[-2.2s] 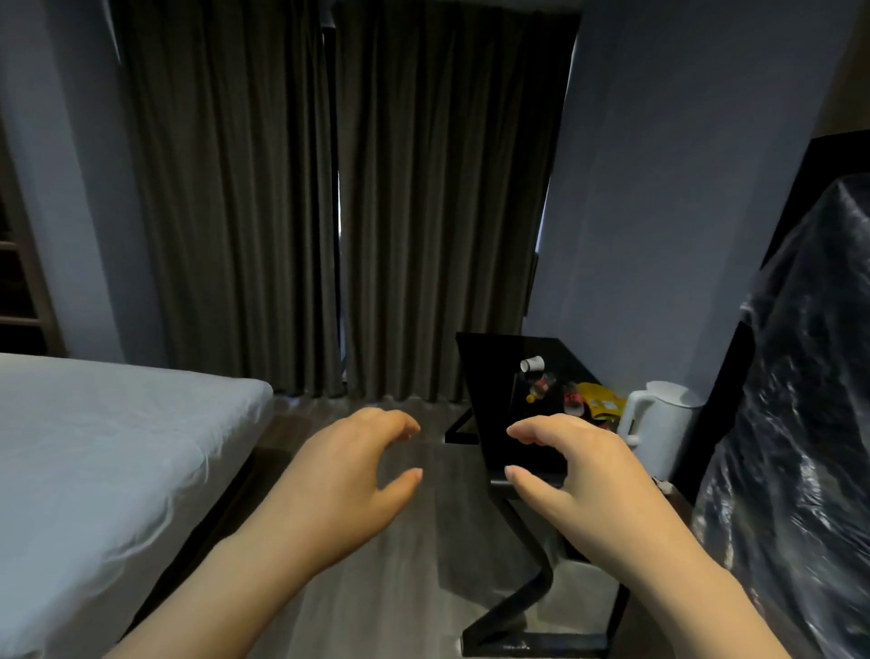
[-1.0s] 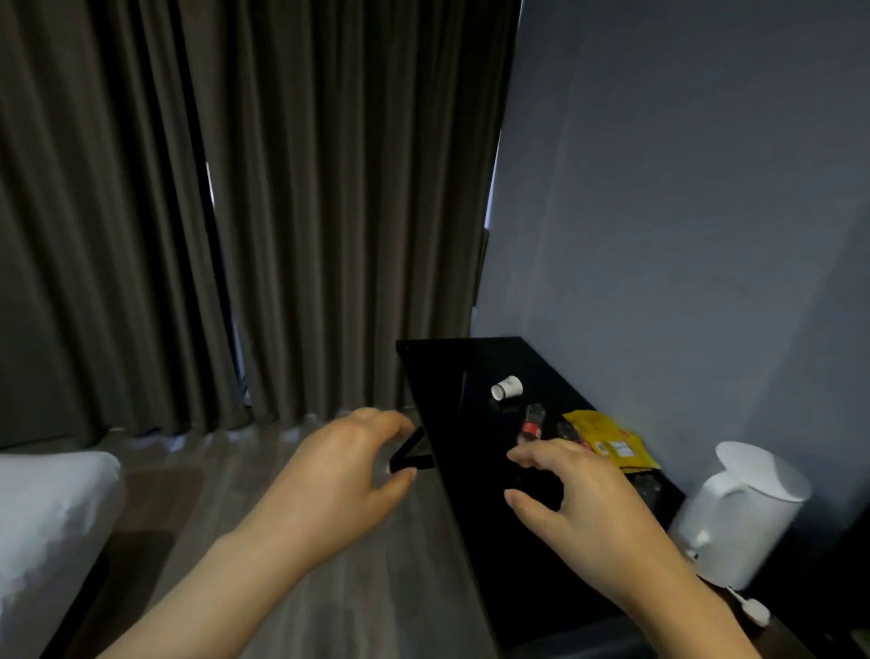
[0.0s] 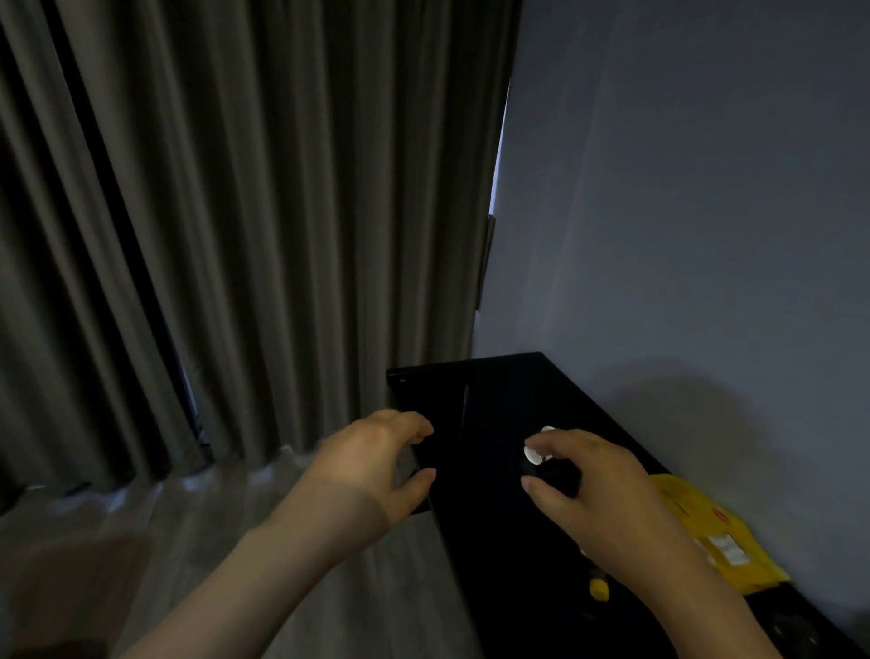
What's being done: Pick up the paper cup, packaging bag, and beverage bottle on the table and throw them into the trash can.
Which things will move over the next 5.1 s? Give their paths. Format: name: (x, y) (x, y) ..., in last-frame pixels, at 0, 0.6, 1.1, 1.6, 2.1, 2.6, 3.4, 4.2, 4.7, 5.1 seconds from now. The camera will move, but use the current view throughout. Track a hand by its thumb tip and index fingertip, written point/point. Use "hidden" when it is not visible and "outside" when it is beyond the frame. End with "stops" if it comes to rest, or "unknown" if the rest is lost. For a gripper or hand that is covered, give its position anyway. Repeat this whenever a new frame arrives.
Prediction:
white paper cup: (538, 448) (538, 448) (538, 448) (538, 448) (538, 448) (538, 448) (555, 445) (631, 462) (673, 494) (673, 493)
left hand: (438, 471)/(439, 426) (408, 346)/(419, 328) (471, 341)/(484, 327) (583, 361)/(595, 351) (598, 402)/(612, 395) (554, 416)/(563, 411) (551, 449)/(560, 428) (614, 465)/(626, 449) (653, 493)/(666, 474) (669, 503)/(670, 479)
right hand: (523, 476)/(519, 434) (459, 368)/(468, 349) (515, 363)/(527, 348) (628, 388)/(644, 378) (642, 430)/(663, 429) (599, 437)/(612, 431) (603, 456)/(617, 456) (647, 509)/(659, 506) (656, 543)/(697, 550) (655, 544)/(703, 556)

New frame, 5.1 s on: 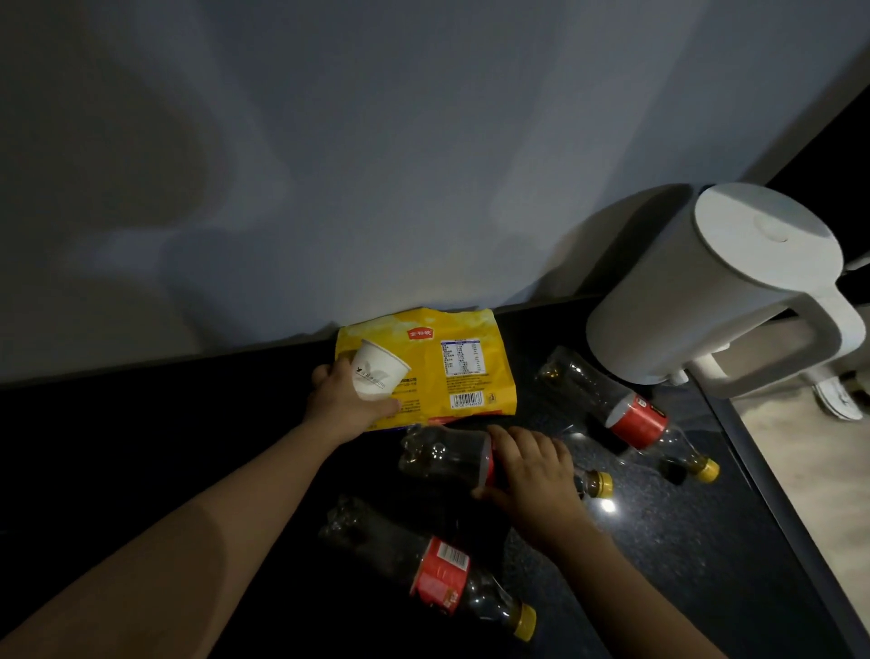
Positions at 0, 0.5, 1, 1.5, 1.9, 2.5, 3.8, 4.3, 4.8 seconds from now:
white paper cup: (375, 372) (391, 371) (390, 370) (382, 366) (360, 360) (296, 384) hidden hidden hidden
yellow snack bag: (428, 367) (433, 366) (437, 364) (429, 364) (409, 355) (357, 372) hidden hidden hidden
empty cola bottle with red label: (500, 465) (499, 461) (500, 462) (500, 463) (499, 481) (578, 531) hidden hidden hidden
left hand: (402, 403)/(353, 361) (420, 366)/(375, 358) (425, 377)/(360, 341) (416, 375)/(348, 357) (400, 365)/(325, 348) (360, 401)/(251, 336) unknown
right hand: (471, 481)/(490, 416) (469, 479)/(489, 413) (469, 481)/(489, 416) (472, 479)/(490, 413) (479, 501)/(492, 437) (529, 539)/(585, 471) unknown

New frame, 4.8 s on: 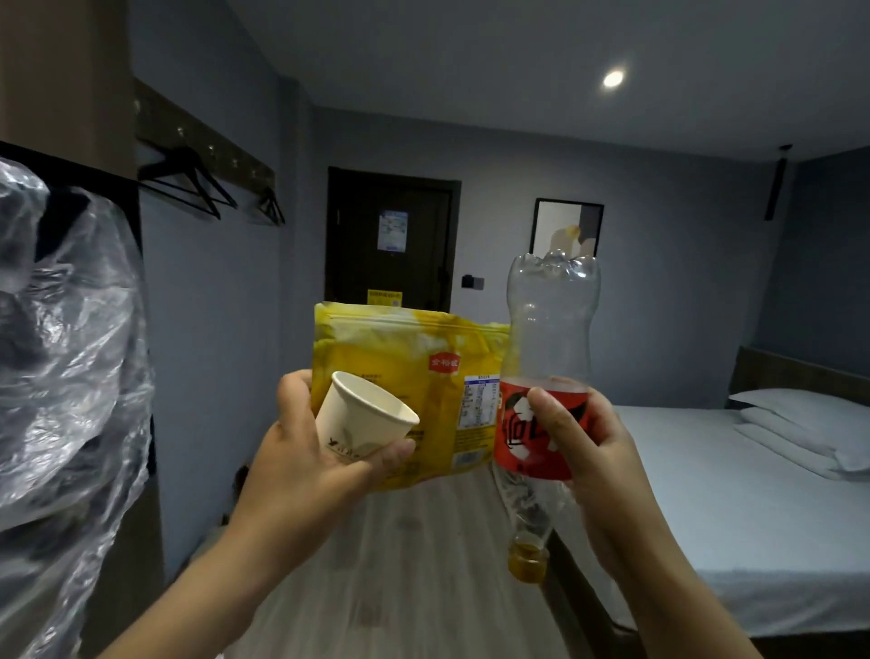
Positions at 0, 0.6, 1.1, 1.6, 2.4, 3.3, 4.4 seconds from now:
white paper cup: (362, 420) (393, 355) (332, 327) (333, 325) (316, 324) (290, 348) (274, 410)
yellow snack bag: (412, 391) (418, 336) (349, 313) (347, 313) (329, 316) (298, 343) (274, 409)
empty cola bottle with red label: (542, 419) (471, 349) (393, 327) (383, 323) (360, 320) (332, 334) (306, 388)
left hand: (410, 447)/(340, 375) (420, 361)/(381, 334) (350, 328)/(324, 312) (347, 325)/(326, 313) (327, 323)/(311, 316) (299, 349)/(285, 343) (281, 408)/(262, 412)
right hand: (543, 405)/(540, 381) (470, 334)/(471, 330) (387, 316)/(393, 314) (378, 312)/(384, 314) (358, 311)/(360, 313) (329, 327)/(331, 329) (303, 385)/(306, 388)

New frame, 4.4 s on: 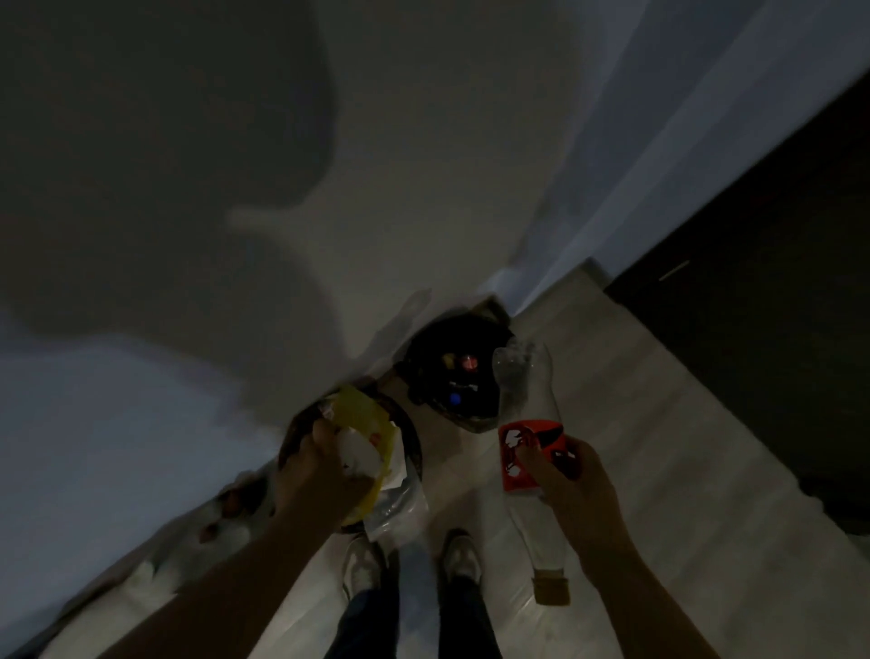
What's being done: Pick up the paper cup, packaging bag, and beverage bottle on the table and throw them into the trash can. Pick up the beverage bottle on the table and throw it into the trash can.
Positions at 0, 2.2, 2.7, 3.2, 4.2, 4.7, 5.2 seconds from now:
white paper cup: (356, 454) hidden (368, 454) (389, 444) (389, 444) hidden hidden
yellow snack bag: (364, 442) hidden (376, 459) (368, 465) (368, 465) hidden hidden
empty cola bottle with red label: (533, 462) (474, 389) (471, 379) (477, 380) (477, 380) hidden hidden
right hand: (527, 448)/(549, 431) (478, 396)/(481, 394) (473, 405)/(476, 400) (464, 423)/(474, 399) outside/(111, 484) unknown

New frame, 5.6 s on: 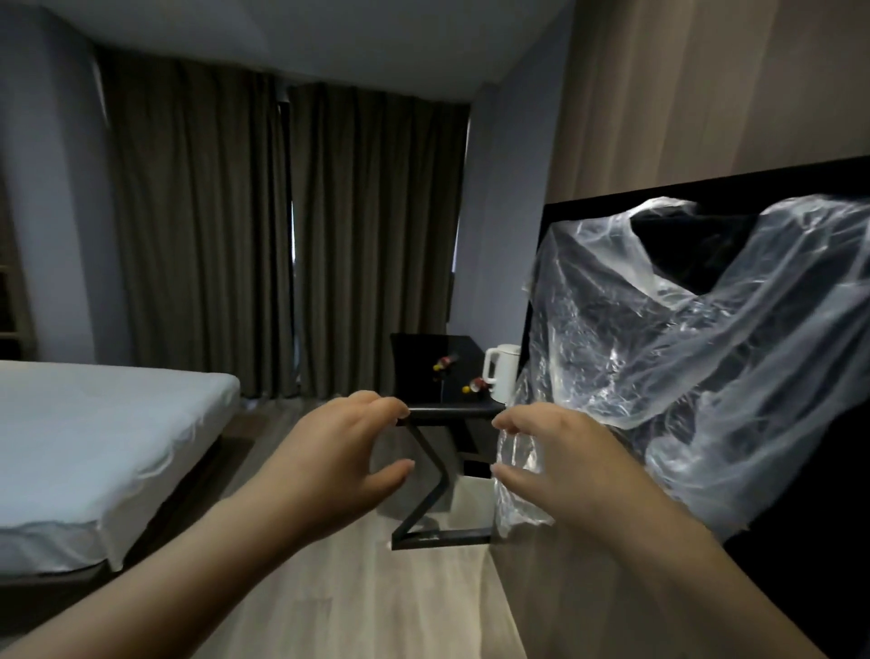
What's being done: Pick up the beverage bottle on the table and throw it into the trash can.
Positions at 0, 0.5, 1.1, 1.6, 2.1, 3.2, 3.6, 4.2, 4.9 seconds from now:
empty cola bottle with red label: (477, 386) (477, 386) (477, 386) (477, 386) (477, 386) (477, 386) (477, 386) (478, 385) (461, 394)
left hand: (424, 457)/(423, 398) (440, 362)/(436, 333) (365, 322)/(365, 303) (367, 313)/(368, 300) (371, 311)/(372, 303) (408, 315)/(413, 311) (428, 328)/(434, 323) (445, 350)/(448, 349) (444, 363)/(451, 357)
right hand: (487, 462)/(484, 418) (476, 369)/(472, 346) (391, 327)/(392, 314) (393, 318)/(395, 309) (393, 317)/(396, 311) (428, 327)/(434, 325) (449, 343)/(456, 342) (467, 365)/(479, 368) (452, 372)/(465, 377)

